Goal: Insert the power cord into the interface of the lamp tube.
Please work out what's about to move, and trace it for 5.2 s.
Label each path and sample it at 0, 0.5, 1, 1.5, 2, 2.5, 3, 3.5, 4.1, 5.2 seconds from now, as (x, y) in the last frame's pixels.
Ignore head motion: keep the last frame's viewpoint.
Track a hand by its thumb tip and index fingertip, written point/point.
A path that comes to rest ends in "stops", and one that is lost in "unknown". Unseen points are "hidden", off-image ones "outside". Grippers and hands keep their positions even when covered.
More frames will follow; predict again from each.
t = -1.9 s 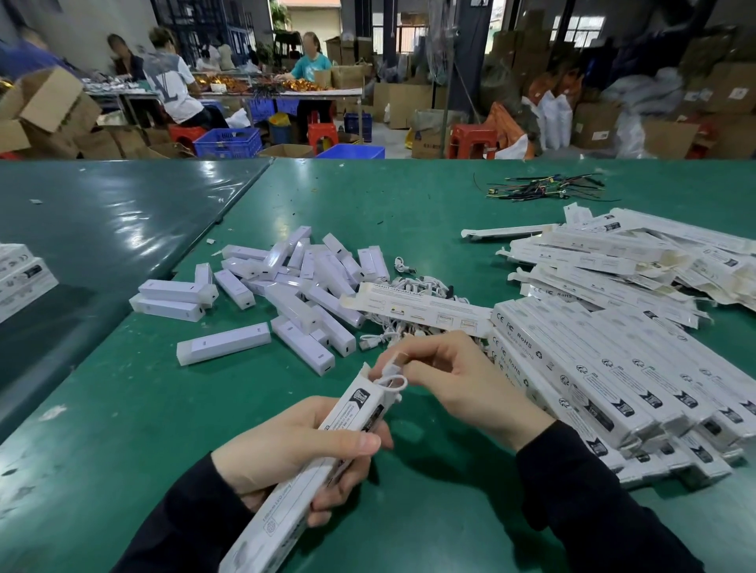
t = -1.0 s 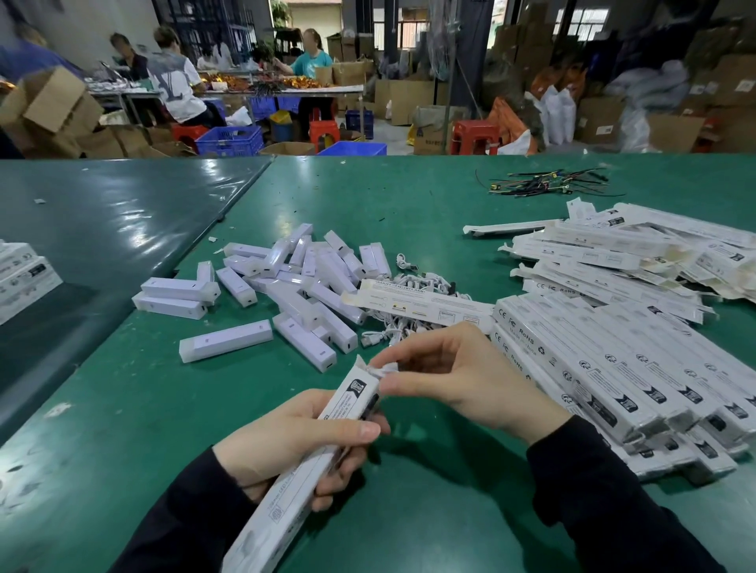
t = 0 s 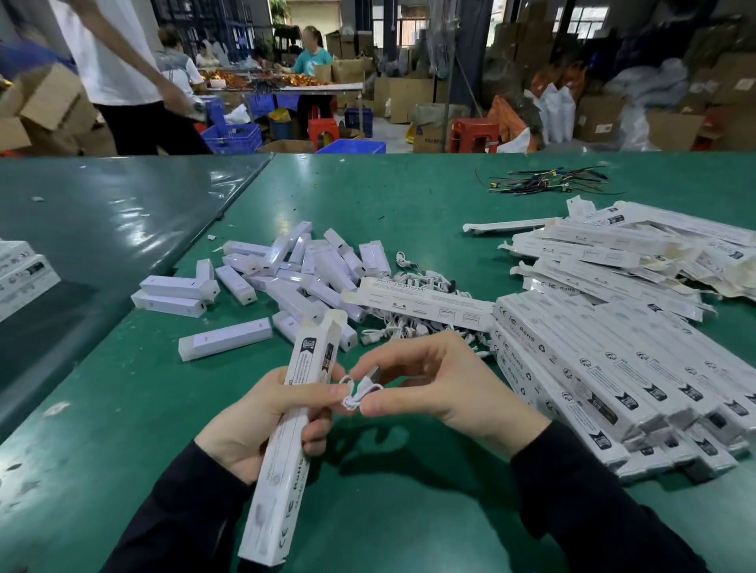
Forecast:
long white printed carton: (291, 442) (290, 444) (303, 471) (297, 475) (303, 481) (301, 479) (302, 476) (308, 477) (337, 437) (341, 454)
coiled white power cord: (360, 390) (359, 381) (376, 335) (378, 362) (385, 389) hidden hidden hidden hidden hidden
left hand: (355, 413)/(347, 390) (349, 406)/(359, 384) (379, 434)/(374, 427) (377, 444)/(373, 433) (383, 467)/(383, 452) (381, 442)/(384, 432) (384, 432)/(377, 424) (387, 421)/(368, 424) (378, 365)/(355, 338) (380, 375)/(364, 313)
right hand: (360, 412)/(350, 383) (359, 392)/(350, 368) (392, 346)/(382, 334) (392, 364)/(384, 360) (384, 399)/(382, 391) (373, 374)/(366, 372) (370, 380)/(367, 384) (364, 401)/(352, 394) (387, 330)/(388, 321) (376, 340)/(360, 340)

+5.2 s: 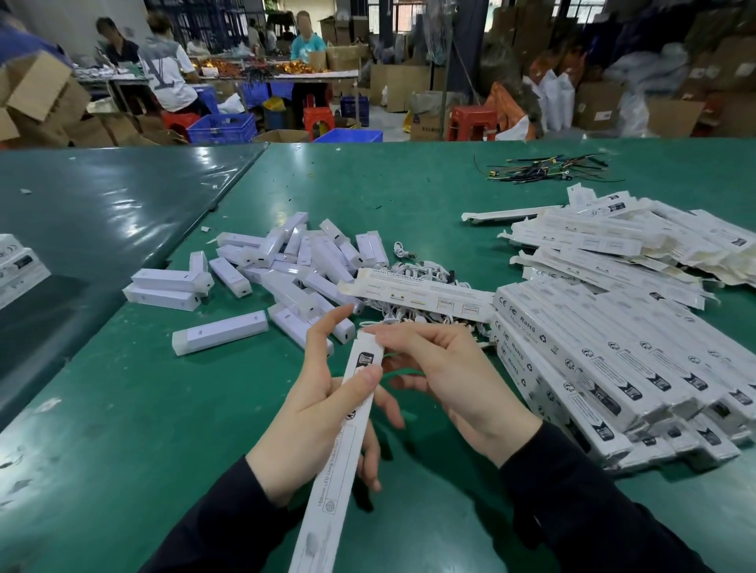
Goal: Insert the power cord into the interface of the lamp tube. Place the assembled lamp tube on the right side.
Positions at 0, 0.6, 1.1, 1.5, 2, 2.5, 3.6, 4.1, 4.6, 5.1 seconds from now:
long white printed carton: (340, 451) (316, 460) (301, 420) (296, 410) (660, 337) (630, 333) stops
long white printed carton: (422, 295) (422, 295) (422, 295) (422, 295) (422, 295) (422, 295) (355, 405) (357, 416) (368, 397) (377, 395)
left hand: (379, 369)/(363, 306) (345, 334)/(385, 327) (308, 326)/(342, 324) unknown
right hand: (375, 334)/(358, 334) (359, 346)/(354, 354) (363, 404)/(286, 385) (341, 409)/(340, 373) (683, 335)/(658, 313) (572, 266)/(544, 240) (354, 349)/(298, 381) (345, 382)/(312, 394) (346, 383)/(324, 379) (378, 348)/(336, 374)

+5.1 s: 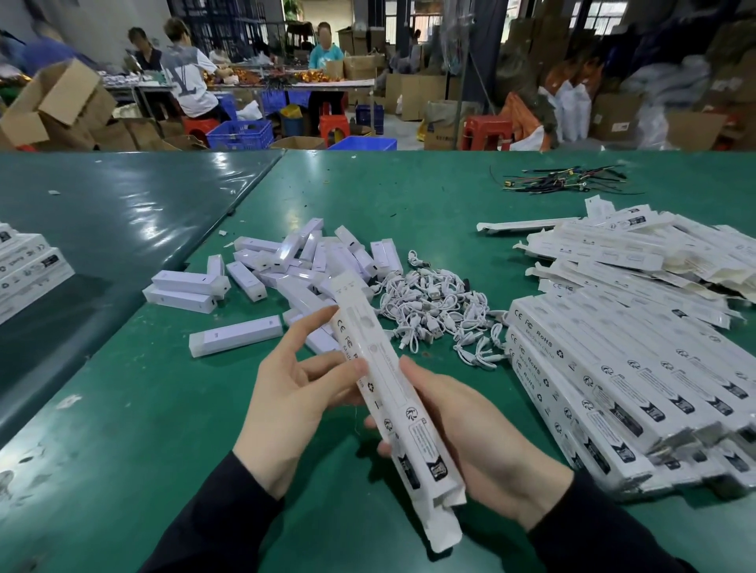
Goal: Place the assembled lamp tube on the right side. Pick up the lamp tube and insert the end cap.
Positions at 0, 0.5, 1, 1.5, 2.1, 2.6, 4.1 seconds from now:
long white printed carton: (393, 404) (379, 420) (388, 441) (379, 464) (384, 455) (361, 446) (345, 475)
left hand: (367, 366)/(345, 310) (387, 373)/(358, 315) (398, 393)/(382, 338) (403, 402)/(374, 366) (384, 371)/(377, 349) (399, 384)/(396, 315) (415, 432)/(389, 369)
right hand: (393, 356)/(350, 381) (366, 393)/(388, 339) (401, 404)/(379, 347) (390, 369)/(378, 382) (371, 417)/(376, 328) (382, 404)/(357, 347) (402, 360)/(382, 384)

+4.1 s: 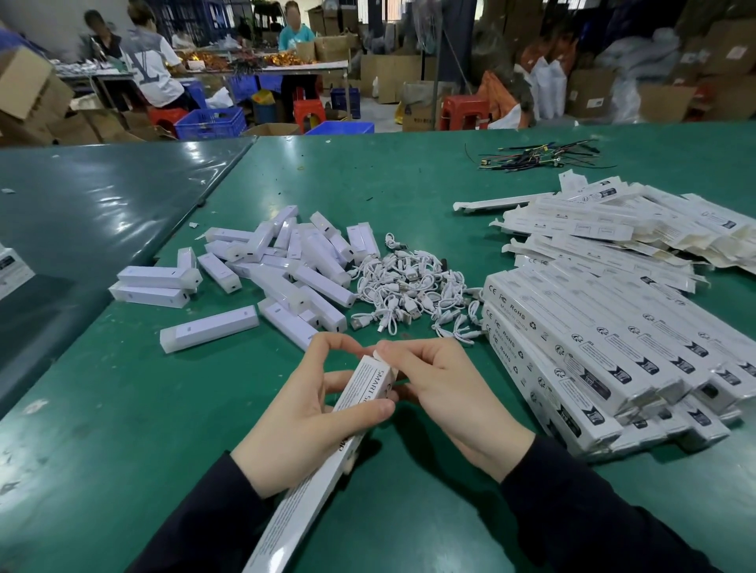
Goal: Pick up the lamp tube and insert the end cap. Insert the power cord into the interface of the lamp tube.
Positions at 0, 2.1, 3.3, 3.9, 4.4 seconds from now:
long white printed carton: (325, 461) (307, 335) (206, 367) (310, 408) (331, 440)
white lamp tube: (288, 324) (288, 324) (276, 328) (370, 354) (436, 277)
left hand: (392, 413)/(366, 353) (286, 332)/(320, 333) (170, 301)/(200, 333) (363, 391)/(360, 368) (391, 424)/(367, 429)
right hand: (379, 344)/(360, 369) (402, 316)/(386, 335) (293, 341)/(317, 335) (369, 308)/(397, 316) (453, 256)/(477, 253)

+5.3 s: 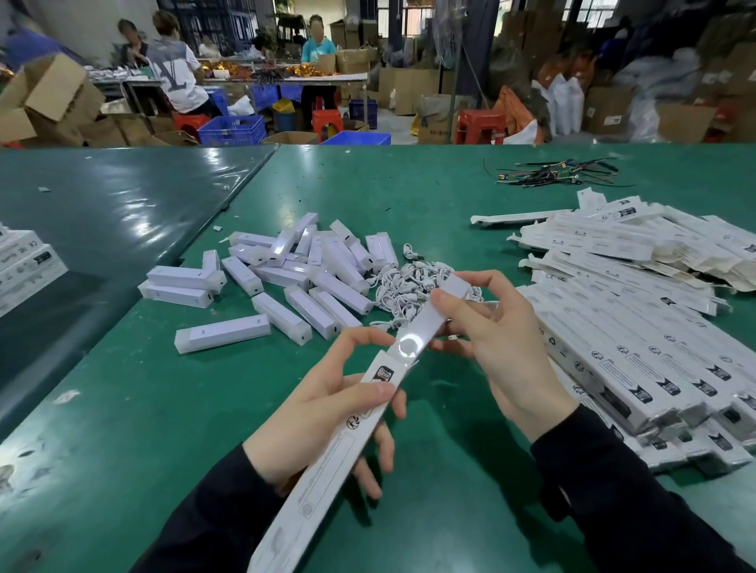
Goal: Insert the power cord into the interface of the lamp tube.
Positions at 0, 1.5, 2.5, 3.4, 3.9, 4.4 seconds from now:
long white printed carton: (331, 463) (335, 462) (317, 447) (292, 458) (283, 459) (292, 458)
coiled white power cord: hidden hidden (423, 347) (353, 388) (352, 366) (390, 323)
left hand: (402, 393)/(402, 353) (395, 404)/(371, 359) (358, 355)/(329, 327) (361, 360)/(358, 343) (356, 361)/(375, 358) (371, 370)/(382, 346)
right hand: (434, 291)/(448, 283) (375, 338)/(369, 362) (409, 342)/(408, 341) (347, 417)/(342, 378) (358, 379)/(351, 341) (408, 324)/(406, 299)

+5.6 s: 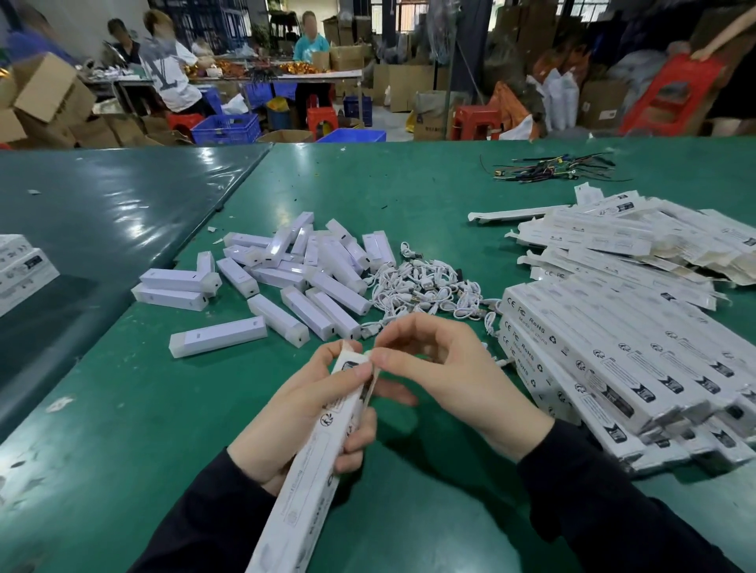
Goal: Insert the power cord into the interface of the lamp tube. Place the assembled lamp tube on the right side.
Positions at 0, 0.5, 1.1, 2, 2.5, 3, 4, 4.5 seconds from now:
long white printed carton: (314, 467) (319, 455) (329, 462) (311, 467) (633, 202) (656, 310) stops
left hand: (384, 374)/(372, 358) (362, 352)/(373, 341) (381, 371)/(358, 354) (383, 364)/(388, 350) (305, 330)/(340, 334) unknown
right hand: (369, 355)/(374, 351) (365, 357)/(360, 352) (373, 354)/(362, 359) (359, 402)/(350, 371) (673, 248)/(696, 219) unknown

